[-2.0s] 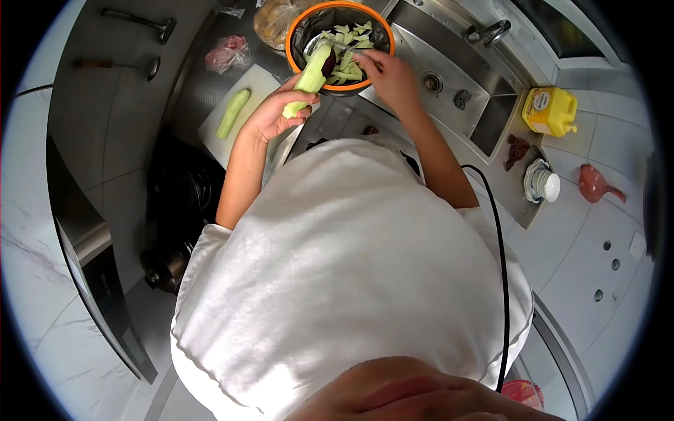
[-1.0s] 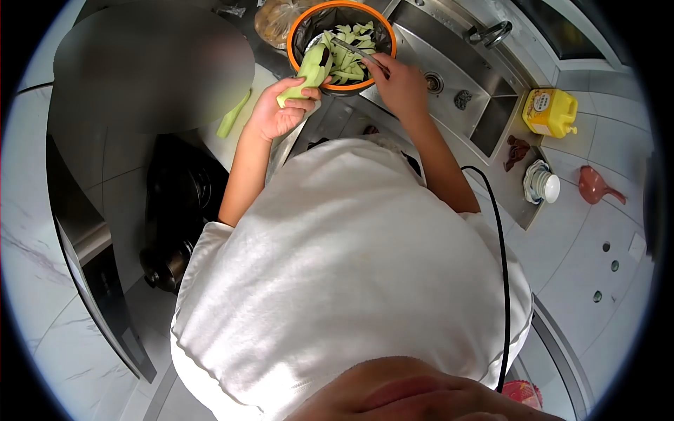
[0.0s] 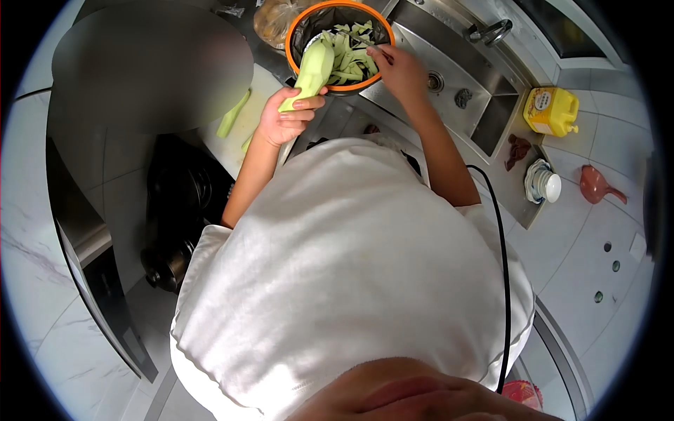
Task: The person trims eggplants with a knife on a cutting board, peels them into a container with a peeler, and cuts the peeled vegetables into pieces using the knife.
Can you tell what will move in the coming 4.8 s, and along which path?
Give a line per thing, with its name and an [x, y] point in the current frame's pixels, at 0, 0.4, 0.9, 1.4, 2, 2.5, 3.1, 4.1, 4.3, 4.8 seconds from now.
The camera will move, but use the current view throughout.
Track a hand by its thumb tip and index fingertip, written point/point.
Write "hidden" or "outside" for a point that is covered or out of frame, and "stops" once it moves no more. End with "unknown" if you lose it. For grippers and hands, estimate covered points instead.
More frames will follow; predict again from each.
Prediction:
orange-rimmed waste bin: [340, 45] [340, 45] [340, 45] [340, 45] [338, 46] [337, 54] [359, 118] [353, 151] [351, 149] [344, 144]
thick peeled eggplant: [311, 74] [309, 76] [311, 84] [308, 88] [277, 91] [297, 113] [281, 131] [340, 154] [341, 151] [341, 132]
metal peeler: [369, 44] [368, 50] [360, 48] [369, 58] [377, 53] hidden hidden [374, 148] [372, 146] [364, 116]
left hand: [294, 91]/[324, 90] [298, 97]/[324, 94] [301, 108]/[326, 100] [309, 114]/[311, 94] [288, 107]/[275, 91] [298, 119]/[290, 112] [294, 136]/[280, 127] [348, 162]/[344, 158] [349, 159]/[345, 156] [345, 141]/[341, 136]
right hand: [369, 51]/[377, 52] [373, 57]/[383, 57] [369, 58]/[377, 67] [371, 62]/[376, 71] [380, 57]/[375, 58] [371, 65]/[383, 66] [402, 134]/[400, 132] [370, 157]/[373, 155] [367, 155]/[371, 153] [364, 123]/[367, 118]

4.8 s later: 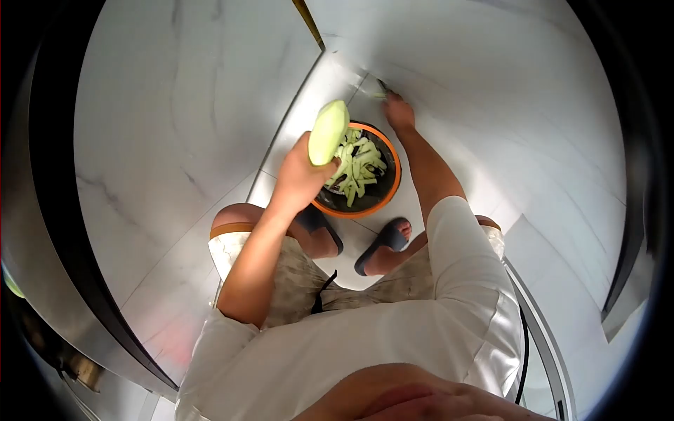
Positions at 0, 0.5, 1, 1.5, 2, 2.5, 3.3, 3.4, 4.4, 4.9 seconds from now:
thick peeled eggplant: [327, 134] [314, 142] [280, 343] hidden hidden hidden hidden hidden hidden hidden
metal peeler: [385, 88] [404, 111] [399, 210] hidden hidden hidden hidden hidden hidden hidden
left hand: [337, 161]/[327, 144] [329, 170]/[319, 153] [313, 356]/[295, 315] unknown
right hand: [382, 103]/[388, 94] [400, 121]/[407, 117] [383, 223]/[396, 207] unknown

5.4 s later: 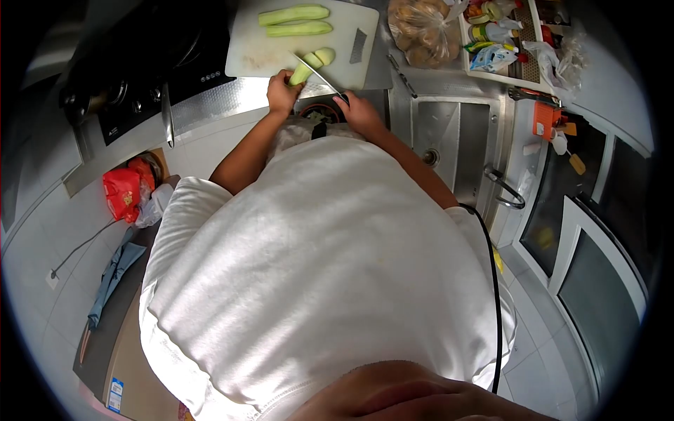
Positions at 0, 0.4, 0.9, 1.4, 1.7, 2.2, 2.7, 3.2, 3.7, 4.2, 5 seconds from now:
thick peeled eggplant: [307, 66] [299, 56] [295, 58] [291, 56] [301, 41] [317, 28] stops
tapered peeled eggplant: [299, 28] [299, 28] [299, 28] [299, 28] [299, 28] [301, 20] [262, 56] [263, 61] [262, 56] [260, 56] [257, 53]
black-handled kitchen knife: [321, 78] [320, 64] [308, 72] [305, 61] [324, 55] [332, 58] [306, 57] [289, 64] [294, 55] [284, 62] [290, 51]
left hand: [302, 83]/[293, 77] [296, 71]/[282, 65] [293, 71]/[281, 67] [289, 69]/[279, 63] [297, 54]/[289, 46] [284, 32]/[288, 14] [254, 72]/[249, 64] [258, 76]/[253, 67] [259, 72]/[254, 63] [262, 67]/[254, 64] [264, 67]/[258, 58]
right hand: [335, 99]/[343, 101] [337, 91]/[347, 92] [325, 95]/[336, 94] [322, 80]/[330, 80] [339, 84]/[346, 87] [344, 89]/[350, 94] [322, 84]/[331, 86] [306, 84]/[319, 85] [309, 73]/[321, 76] [303, 82]/[314, 82] [306, 71]/[317, 77]

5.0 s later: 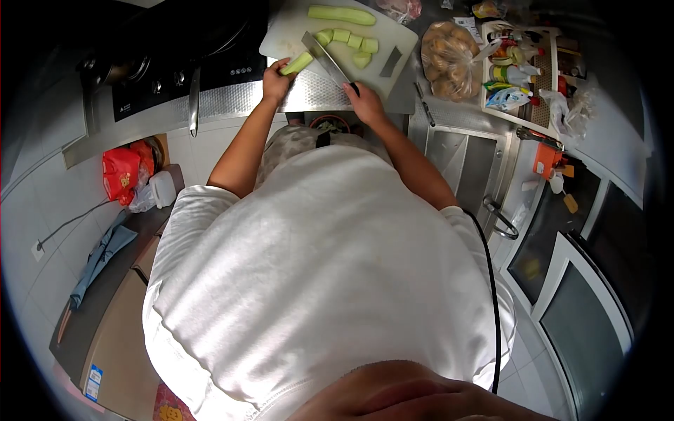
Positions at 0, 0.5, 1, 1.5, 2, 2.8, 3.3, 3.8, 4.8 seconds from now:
tapered peeled eggplant: [302, 59] [308, 51] [308, 50] [326, 37] [348, 39] stops
slender peeled eggplant: [341, 15] [341, 15] [341, 15] [341, 15] [358, 8] outside [332, 16] [317, 55] [310, 67]
black-handled kitchen knife: [331, 63] [319, 64] [317, 64] [353, 70] [360, 79] [337, 50] [350, 63] [353, 63] [332, 57]
left hand: [298, 72]/[293, 62] [298, 62]/[290, 59] [298, 62]/[290, 59] [318, 42]/[311, 33] [341, 11]/outside [316, 10]/outside [318, 31]/[326, 5] [308, 73]/[300, 46] [305, 79]/[295, 64]
right hand: [342, 86]/[349, 93] [334, 88]/[344, 89] [330, 84]/[341, 87] [360, 95]/[366, 103] [366, 107]/[372, 114] [337, 74]/[342, 83] [352, 87]/[357, 97] [360, 88]/[363, 94] [343, 79]/[348, 86]

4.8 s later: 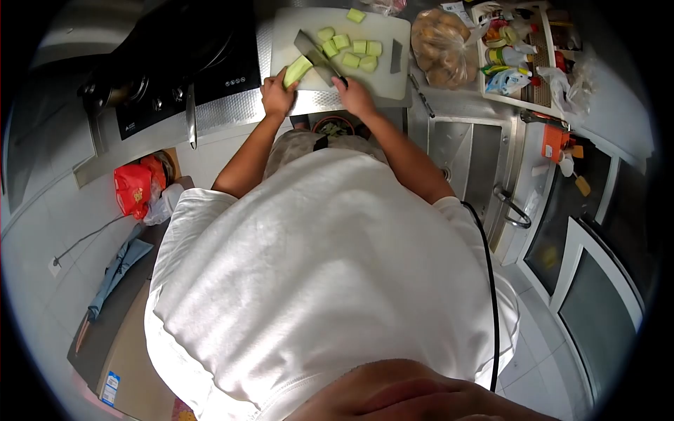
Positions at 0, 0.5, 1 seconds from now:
black-handled kitchen knife: [320, 58] [308, 76] [310, 65]
right hand: [333, 79]/[341, 85] [322, 97]/[336, 97] [326, 83]/[335, 90]

